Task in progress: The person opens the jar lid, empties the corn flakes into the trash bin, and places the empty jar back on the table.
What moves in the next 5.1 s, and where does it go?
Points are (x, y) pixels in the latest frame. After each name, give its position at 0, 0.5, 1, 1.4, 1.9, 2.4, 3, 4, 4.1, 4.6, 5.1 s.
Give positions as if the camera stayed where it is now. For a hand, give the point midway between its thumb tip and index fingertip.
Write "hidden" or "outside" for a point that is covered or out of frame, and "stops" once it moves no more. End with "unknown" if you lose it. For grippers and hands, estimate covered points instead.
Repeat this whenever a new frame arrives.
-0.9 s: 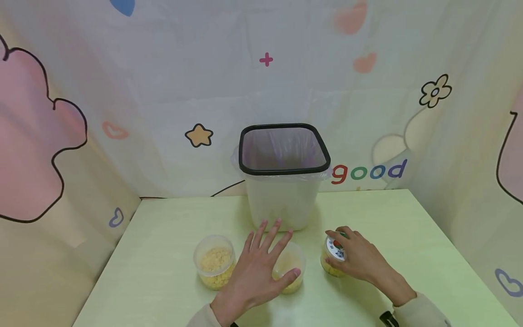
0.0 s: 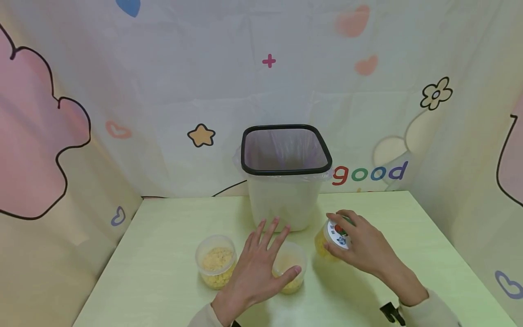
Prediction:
small clear plastic jar for corn flakes: (328, 243) (324, 234) (312, 228) (296, 227) (283, 232) (278, 238) stops
round jar lid with red and green label: (340, 233) (338, 225) (330, 220) (316, 220) (302, 225) (291, 229) (290, 233) (295, 232) stops
right hand: (324, 227) (322, 218) (313, 212) (300, 212) (287, 217) (276, 223) (273, 228) (278, 225) (278, 226) (280, 230) (282, 233)

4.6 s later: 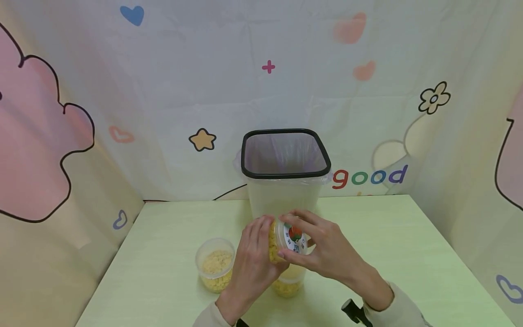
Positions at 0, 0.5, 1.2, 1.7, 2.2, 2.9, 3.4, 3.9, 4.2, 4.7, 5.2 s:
right hand: (279, 232) (281, 235) (282, 240) (285, 244) (285, 252) (278, 224) (280, 239) (282, 246) (282, 221) (276, 221) (276, 240)

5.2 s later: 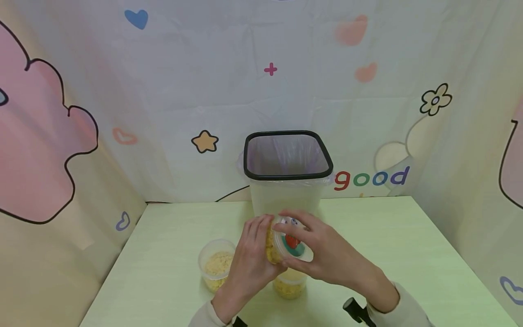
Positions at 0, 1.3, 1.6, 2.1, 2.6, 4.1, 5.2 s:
round jar lid with red and green label: (291, 238) (295, 235) (293, 238) (295, 239) (295, 240) (299, 231) (343, 230)
right hand: (279, 241) (281, 222) (278, 232) (283, 243) (284, 246) (285, 225) (326, 222)

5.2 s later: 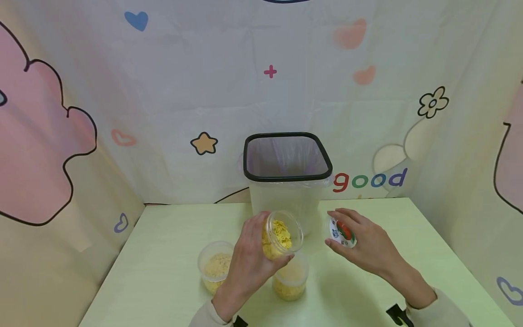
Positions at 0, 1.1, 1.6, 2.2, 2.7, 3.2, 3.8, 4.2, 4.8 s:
small clear plastic jar for corn flakes: (281, 235) (280, 235) (279, 236) (278, 236) (274, 234) (269, 231) (258, 219) (251, 209) (248, 194)
round jar lid with red and green label: (342, 232) (344, 251) (342, 257) (344, 260) (349, 261) stops
right hand: (325, 223) (332, 245) (331, 251) (331, 254) (327, 241) (321, 236) (318, 225) (316, 205) (309, 178)

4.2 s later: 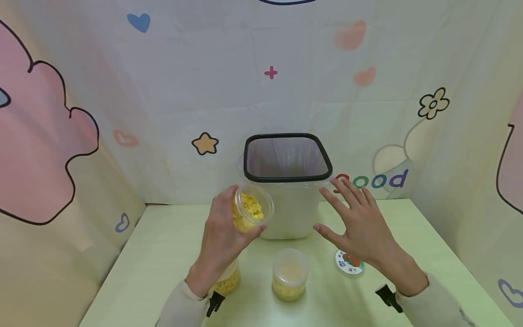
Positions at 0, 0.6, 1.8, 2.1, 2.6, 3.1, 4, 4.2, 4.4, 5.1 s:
small clear plastic jar for corn flakes: (251, 209) (248, 194) (245, 171) (245, 168) (244, 163) (245, 155) (252, 136) stops
left hand: (254, 205) (250, 192) (247, 170) (247, 167) (246, 162) (248, 156) (254, 137) (255, 136) stops
right hand: (316, 205) (309, 178) (314, 152) (316, 150) (321, 152) stops

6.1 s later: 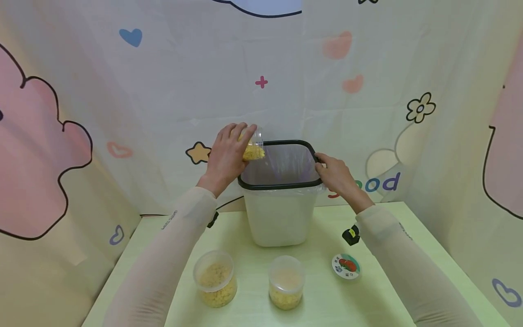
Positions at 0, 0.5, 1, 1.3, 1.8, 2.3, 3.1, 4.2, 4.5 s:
small clear plastic jar for corn flakes: (253, 145) (254, 146) (255, 148) (256, 147) (256, 149) (257, 149) (259, 151) (261, 151) (263, 151)

